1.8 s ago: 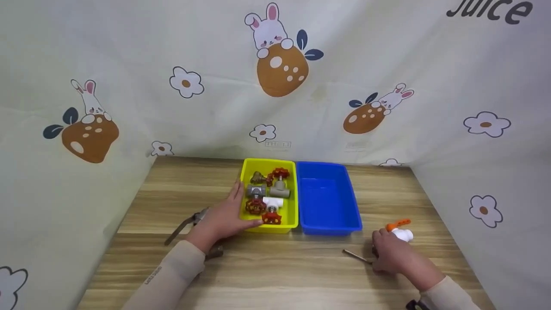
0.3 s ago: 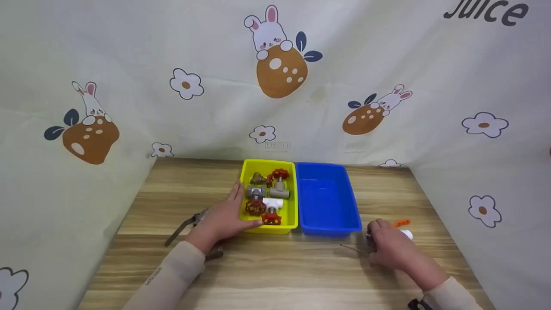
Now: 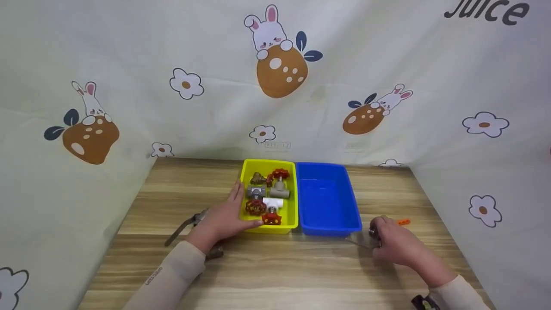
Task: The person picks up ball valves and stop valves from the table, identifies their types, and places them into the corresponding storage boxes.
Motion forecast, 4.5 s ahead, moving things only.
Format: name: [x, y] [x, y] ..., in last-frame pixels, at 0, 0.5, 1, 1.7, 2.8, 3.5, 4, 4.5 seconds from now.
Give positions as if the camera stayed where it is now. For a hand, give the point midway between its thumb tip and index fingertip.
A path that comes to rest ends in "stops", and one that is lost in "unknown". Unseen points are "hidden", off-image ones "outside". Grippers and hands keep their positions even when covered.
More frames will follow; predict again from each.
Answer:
steel ball valve with lever handle: [375, 236] [376, 228] [374, 221] [368, 212] [348, 196] [339, 183] [334, 178] [331, 174]
right hand: [371, 243] [372, 237] [368, 230] [361, 220] [345, 204] [334, 191] [330, 186] [327, 181]

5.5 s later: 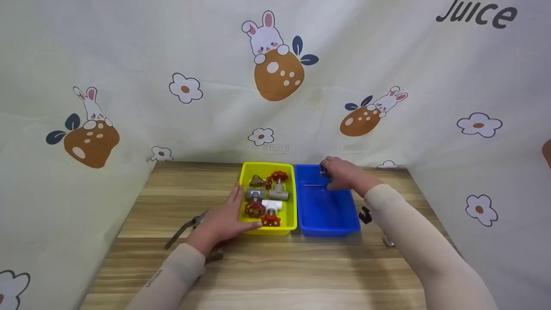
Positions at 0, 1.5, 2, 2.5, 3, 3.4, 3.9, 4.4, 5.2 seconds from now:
steel ball valve with lever handle: [325, 174] [323, 180] [323, 182] [323, 184] [323, 186] [323, 186] [323, 186] [325, 186] [328, 186]
right hand: [319, 180] [319, 186] [318, 191] [319, 193] [321, 193] [320, 194] [320, 193] [322, 192] [320, 185]

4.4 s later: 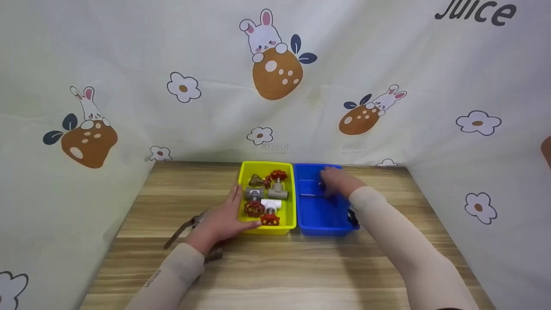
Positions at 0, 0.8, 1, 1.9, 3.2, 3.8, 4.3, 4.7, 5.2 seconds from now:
right hand: [321, 190] [319, 184] [319, 180] [334, 182] [371, 208] [381, 231] [381, 237] stops

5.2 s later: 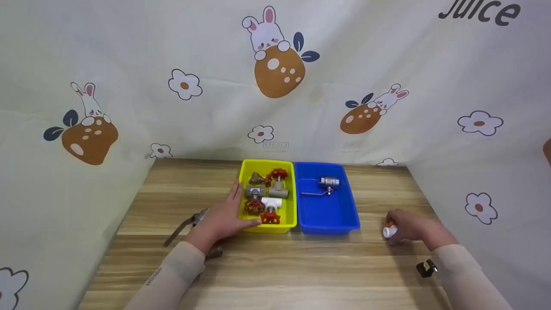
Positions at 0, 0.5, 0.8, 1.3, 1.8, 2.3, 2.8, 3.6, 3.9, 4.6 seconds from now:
white plastic ball valve with orange handle: [391, 230] [388, 224] [386, 222] [385, 221] [382, 216] [379, 207] [371, 199] [350, 186] [346, 184] [341, 182]
right hand: [385, 236] [381, 232] [377, 229] [376, 227] [373, 222] [370, 212] [360, 202] [339, 190] [336, 188] [331, 186]

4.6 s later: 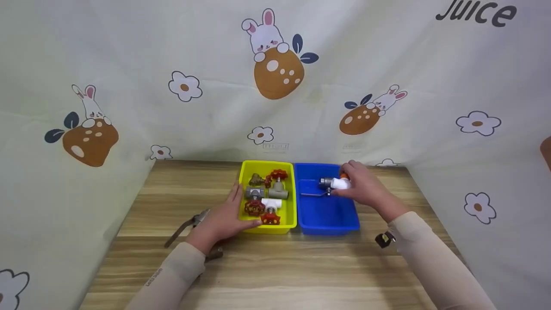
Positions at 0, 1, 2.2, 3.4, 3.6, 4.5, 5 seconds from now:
white plastic ball valve with orange handle: [341, 183] [330, 178] [318, 173] [310, 172] stops
right hand: [331, 187] [320, 182] [308, 177] [300, 176] stops

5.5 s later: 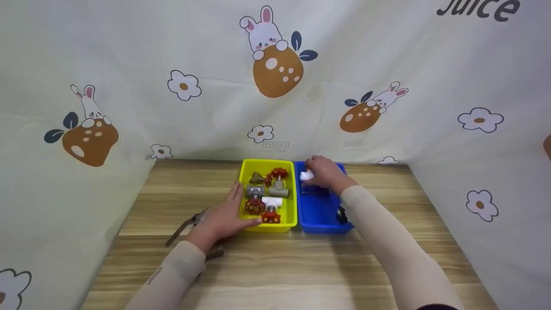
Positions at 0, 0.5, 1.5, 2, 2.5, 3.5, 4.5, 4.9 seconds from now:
right hand: [300, 179] [299, 182] [300, 190] [299, 189] [300, 186] [335, 187] [347, 193] [344, 201]

